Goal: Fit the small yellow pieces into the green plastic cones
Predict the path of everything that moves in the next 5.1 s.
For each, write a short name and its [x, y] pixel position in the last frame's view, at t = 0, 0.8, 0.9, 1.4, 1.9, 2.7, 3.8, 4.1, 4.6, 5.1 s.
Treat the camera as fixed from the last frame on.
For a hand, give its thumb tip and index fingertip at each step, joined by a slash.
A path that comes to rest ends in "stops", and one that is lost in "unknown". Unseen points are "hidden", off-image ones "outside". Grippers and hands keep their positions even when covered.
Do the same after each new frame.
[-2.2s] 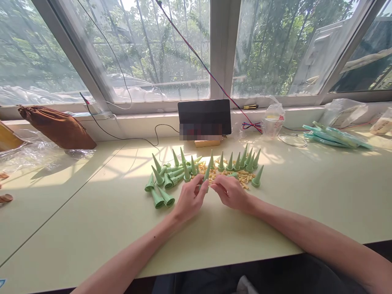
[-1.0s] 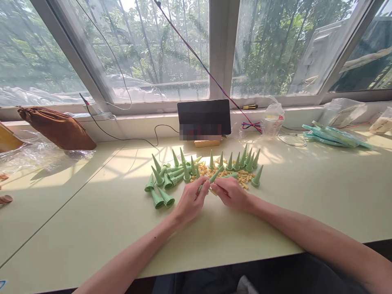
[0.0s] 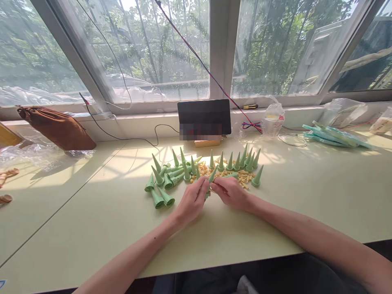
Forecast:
green plastic cone: [211, 179] [205, 175] [206, 175] [207, 173] [208, 174] [205, 173] [209, 176] [208, 174] [211, 178] [208, 174]
left hand: [209, 182]/[211, 190] [204, 178]/[204, 186] [205, 179]/[205, 187] [209, 179]/[209, 182] [210, 183]/[214, 178] [207, 180]/[206, 185] [210, 182]/[212, 180] [209, 181]/[209, 185] [210, 183]/[214, 179] [209, 181]/[211, 182]
right hand: [213, 185]/[219, 193] [211, 186]/[214, 188] [211, 186]/[214, 189] [214, 181]/[216, 185] [215, 181]/[219, 188] [211, 183]/[218, 190] [212, 186]/[219, 193] [211, 185]/[219, 192] [213, 185]/[215, 193] [211, 185]/[215, 192]

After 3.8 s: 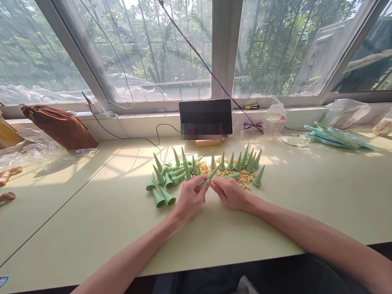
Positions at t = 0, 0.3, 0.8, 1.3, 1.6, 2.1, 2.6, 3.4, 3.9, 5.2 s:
right hand: [213, 186]/[220, 193] [212, 184]/[220, 192] [214, 185]/[216, 193] [212, 184]/[216, 191] [212, 186]/[208, 187] [211, 191]/[207, 186] [211, 190]/[208, 188] [211, 190]/[214, 194] [212, 189]/[217, 195] [214, 185]/[219, 193]

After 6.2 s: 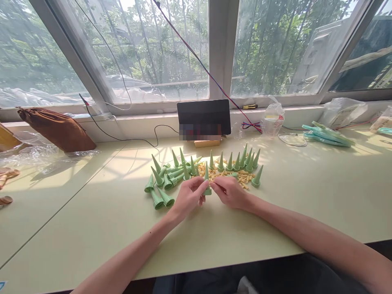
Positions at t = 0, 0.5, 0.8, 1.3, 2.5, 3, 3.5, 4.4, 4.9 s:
left hand: [210, 181]/[208, 191] [209, 181]/[208, 190] [210, 183]/[207, 185] [212, 186]/[211, 184] [213, 184]/[210, 188] [212, 187]/[211, 186] [211, 188]/[215, 185] [212, 188]/[211, 188] [214, 189]/[212, 189]

